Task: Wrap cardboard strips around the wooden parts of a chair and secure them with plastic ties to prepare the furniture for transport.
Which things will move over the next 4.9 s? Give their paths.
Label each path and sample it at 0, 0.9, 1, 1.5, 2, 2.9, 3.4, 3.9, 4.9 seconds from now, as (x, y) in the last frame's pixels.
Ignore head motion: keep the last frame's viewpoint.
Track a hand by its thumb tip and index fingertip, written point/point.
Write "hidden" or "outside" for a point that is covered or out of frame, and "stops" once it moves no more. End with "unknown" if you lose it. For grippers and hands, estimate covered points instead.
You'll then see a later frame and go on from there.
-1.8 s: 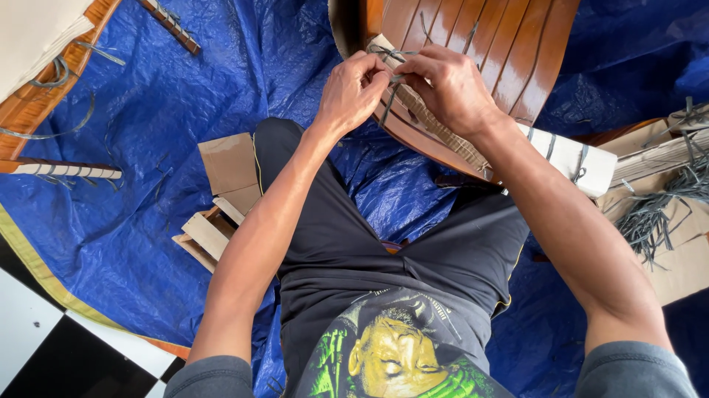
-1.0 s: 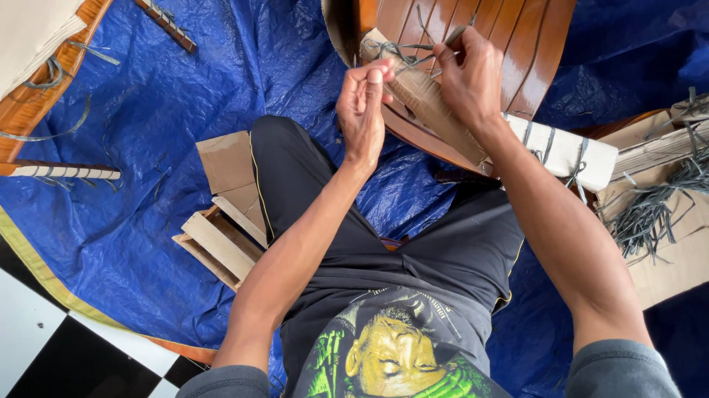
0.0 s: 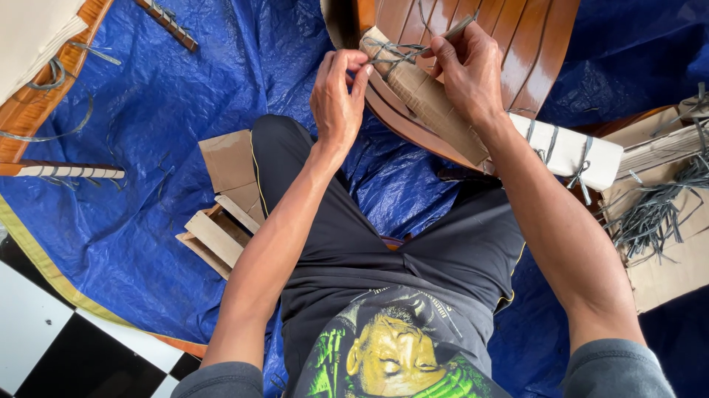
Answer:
brown corrugated cardboard strip: (425, 97) (422, 103) (422, 100) (419, 99) (416, 97) (428, 111) (418, 108) (417, 106) (448, 105)
grey plastic tie: (397, 54) (394, 59) (394, 57) (391, 54) (391, 59) (399, 65) (400, 58) (401, 62) (407, 42)
left hand: (368, 67)/(362, 60) (372, 73)/(370, 78) (375, 72)/(372, 79) (365, 54)/(367, 57) (366, 69)/(366, 74) (394, 57)/(401, 23) (396, 63)/(381, 39) (392, 58)/(394, 52) (410, 69)/(412, 54)
right hand: (435, 36)/(437, 45) (419, 52)/(420, 56) (411, 56)/(414, 57) (414, 42)/(421, 47) (423, 37)/(427, 45) (401, 62)/(400, 63) (407, 63)/(411, 54) (415, 74)/(414, 57) (473, 7)/(469, 8)

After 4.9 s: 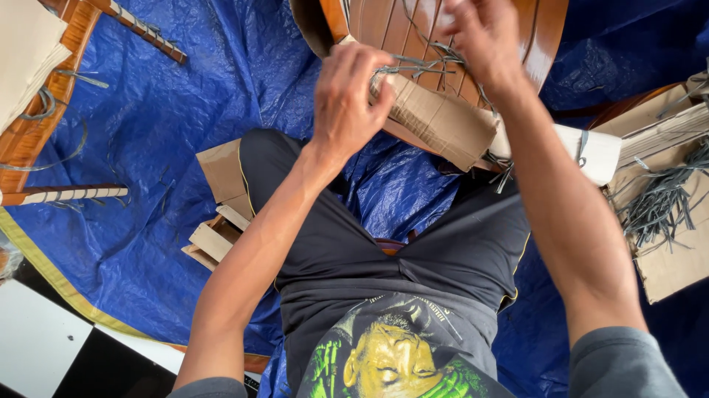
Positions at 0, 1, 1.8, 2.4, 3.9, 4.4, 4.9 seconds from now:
brown corrugated cardboard strip: (427, 113) (433, 118) (429, 121) (412, 120) stops
grey plastic tie: hidden hidden hidden hidden outside (424, 85) (411, 86)
small knotted bunch of grey plastic ties: (452, 55) (446, 50) outside outside (447, 58) stops
left hand: (385, 78)/(384, 63) (424, 80)/(421, 80) (431, 91)/(429, 87) outside unknown
right hand: (449, 2)/(446, 3) (453, 56)/(458, 51) outside/(500, 2) outside outside (451, 89)/(461, 92) (420, 95)/(424, 92)

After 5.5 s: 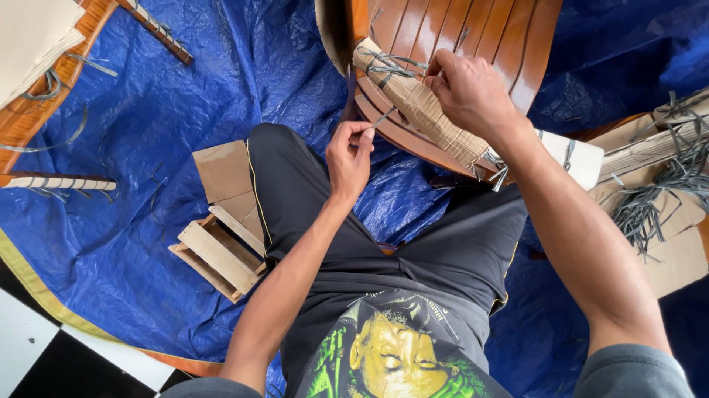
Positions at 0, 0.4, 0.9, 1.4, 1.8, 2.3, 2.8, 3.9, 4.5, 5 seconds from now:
grey plastic tie: (390, 111) (406, 101) (413, 76) (426, 63) (415, 82) (412, 79) (408, 92) (404, 103) (397, 101) (402, 98)
left hand: (373, 129)/(372, 129) (373, 113)/(366, 113) (406, 82)/(396, 77) (436, 56)/(425, 55) (408, 80)/(416, 61) (406, 76)/(412, 74) (397, 88)/(385, 94) (386, 94)/(368, 111) (382, 119)/(378, 107) (383, 105)/(379, 85)
right hand: (428, 78)/(434, 79) (430, 87)/(413, 77) (419, 77)/(416, 75) (418, 82)/(416, 86) (426, 71)/(426, 86) (421, 87)/(428, 78) (434, 82)/(437, 87) (435, 67)/(444, 78) (409, 85)/(415, 88) (410, 85)/(414, 88)

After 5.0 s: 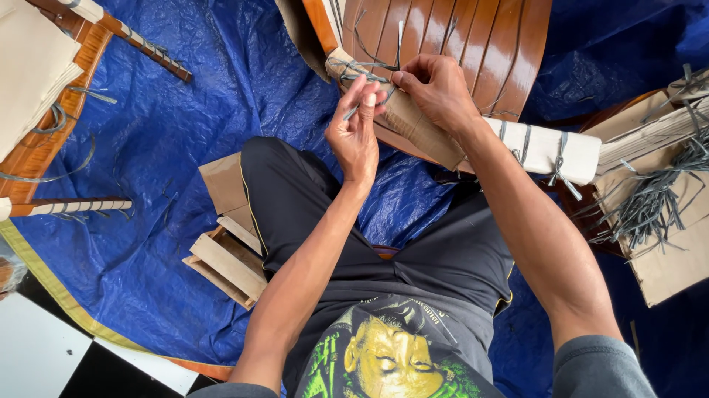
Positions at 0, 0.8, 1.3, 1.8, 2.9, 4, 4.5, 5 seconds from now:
grey plastic tie: (389, 88) (384, 83) (396, 74) (391, 81) (385, 94) (377, 95) (383, 104) (379, 96)
left hand: (369, 97)/(364, 77) (367, 90)/(377, 93) (398, 71)/(402, 61) (385, 98)/(382, 91) (383, 107)/(378, 100) (385, 108)/(377, 110) (384, 116)/(377, 115) (333, 171)/(322, 155)
right hand: (396, 74)/(402, 77) (399, 71)/(406, 77) (390, 99)/(388, 93) (388, 90)/(392, 98) (389, 107)/(394, 100) (381, 92)/(386, 97) (384, 85)/(392, 89) (445, 56)/(452, 60)

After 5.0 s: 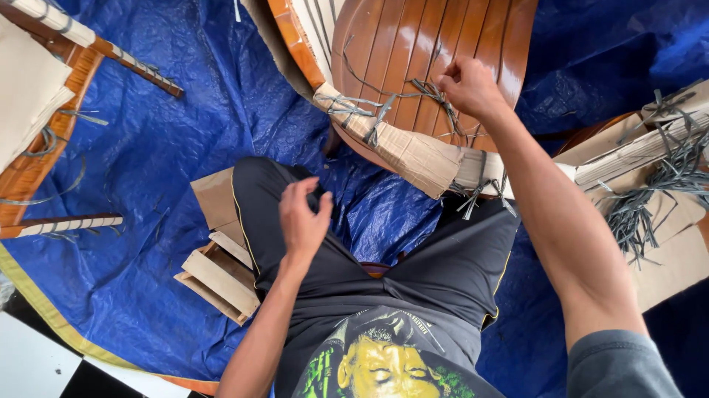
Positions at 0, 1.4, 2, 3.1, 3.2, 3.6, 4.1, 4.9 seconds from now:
small knotted bunch of grey plastic ties: (434, 94) (458, 32) (462, 37) (457, 40) (458, 41) (454, 55) (480, 50) (495, 48)
left hand: (328, 195)/(317, 180) (296, 190)/(290, 176) (433, 39)/(443, 24) (445, 12)/(441, 15) (436, 6)/(435, 3) (447, 68)/(442, 50) (458, 60)/(461, 54) (476, 65)/(475, 56)
right hand: (438, 79)/(444, 82) (452, 38)/(459, 42) (450, 55)/(461, 57) (441, 66)/(454, 62) (447, 61)/(455, 59) (461, 52)/(457, 50) (501, 34)/(494, 48) (511, 32)/(510, 35)

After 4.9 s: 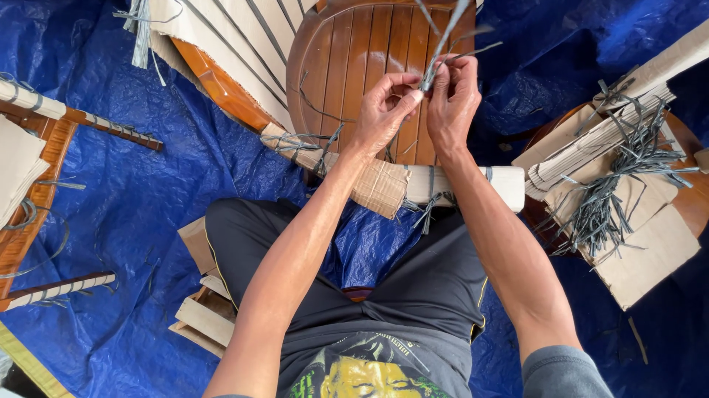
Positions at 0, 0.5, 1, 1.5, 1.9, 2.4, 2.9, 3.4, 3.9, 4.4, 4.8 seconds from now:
small knotted bunch of grey plastic ties: (428, 80) (379, 75) (389, 70) (400, 74) (398, 78) (391, 81) (396, 83) (392, 83) (400, 77) (403, 70) (394, 89)
left hand: (418, 95)/(417, 87) (389, 79)/(385, 82) (392, 79)/(391, 85) (391, 76)/(380, 73) (401, 86)/(393, 73) (382, 78)/(384, 75) (383, 83)/(382, 81) (387, 84)/(379, 81) (395, 86)/(394, 78) (361, 73)/(362, 69) (348, 71)/(348, 61)
right hand: (441, 63)/(441, 65) (424, 69)/(433, 73) (395, 91)/(402, 89) (408, 81)/(412, 80) (410, 81)/(411, 80) (408, 81)/(407, 81) (410, 79)/(414, 83) (395, 89)/(405, 88) (410, 78)/(416, 78) (440, 72)/(445, 74) (424, 108)/(432, 102)

